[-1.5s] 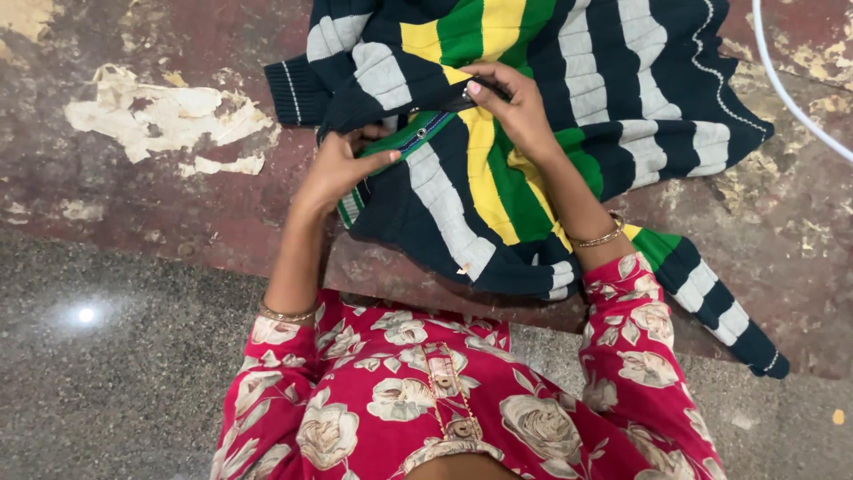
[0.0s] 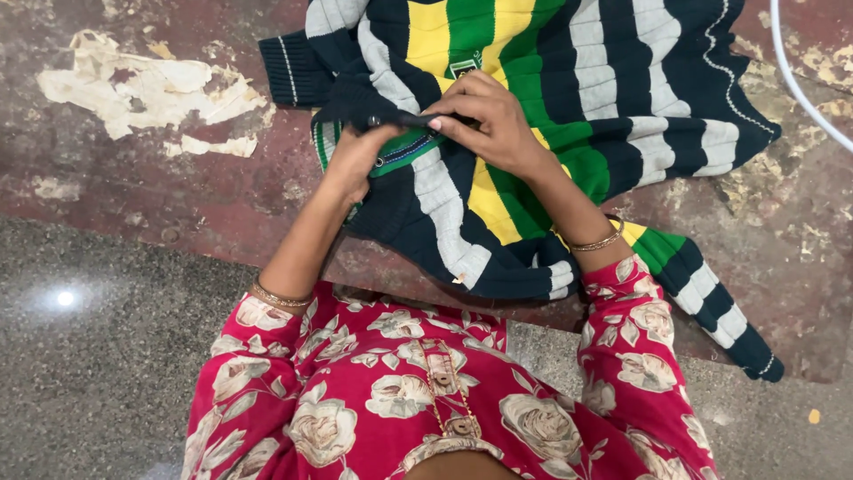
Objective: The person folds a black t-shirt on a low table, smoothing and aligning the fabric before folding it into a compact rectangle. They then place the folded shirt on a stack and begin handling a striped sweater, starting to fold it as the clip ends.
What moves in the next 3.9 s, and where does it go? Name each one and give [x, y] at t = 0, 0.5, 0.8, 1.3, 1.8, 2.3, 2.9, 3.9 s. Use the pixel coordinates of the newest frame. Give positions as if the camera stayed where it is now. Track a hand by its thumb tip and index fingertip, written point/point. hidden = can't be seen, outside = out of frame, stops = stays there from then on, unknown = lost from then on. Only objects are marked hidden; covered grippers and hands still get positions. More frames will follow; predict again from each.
navy, grey, green and yellow striped sweater: [533, 123] [535, 116] [537, 114] [539, 113] [549, 112] stops
left hand: [395, 129]/[395, 117] [413, 143]/[407, 123] [409, 137]/[401, 116] [393, 131]/[388, 109] [421, 154]/[410, 116] [430, 140]/[420, 121] [444, 154]/[435, 141] [414, 129]/[404, 112]
right hand: [435, 126]/[430, 113] [439, 122]/[427, 110] [443, 122]/[427, 108] [443, 128]/[430, 114] [456, 132]/[436, 114] [450, 132]/[443, 119] [454, 153]/[444, 125] [453, 133]/[445, 113]

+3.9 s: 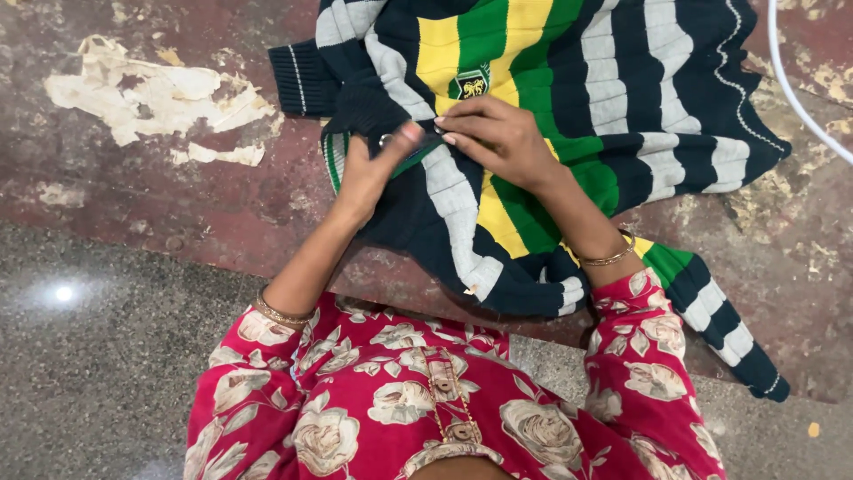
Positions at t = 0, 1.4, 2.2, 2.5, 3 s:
left hand: [412, 139]/[403, 124] [410, 151]/[402, 172] [410, 145]/[403, 172] [411, 146]/[406, 173] [413, 144]/[391, 177]
right hand: [450, 142]/[442, 123] [442, 144]/[433, 131] [440, 134]/[435, 120] [441, 137]/[434, 123] [435, 154]/[432, 144]

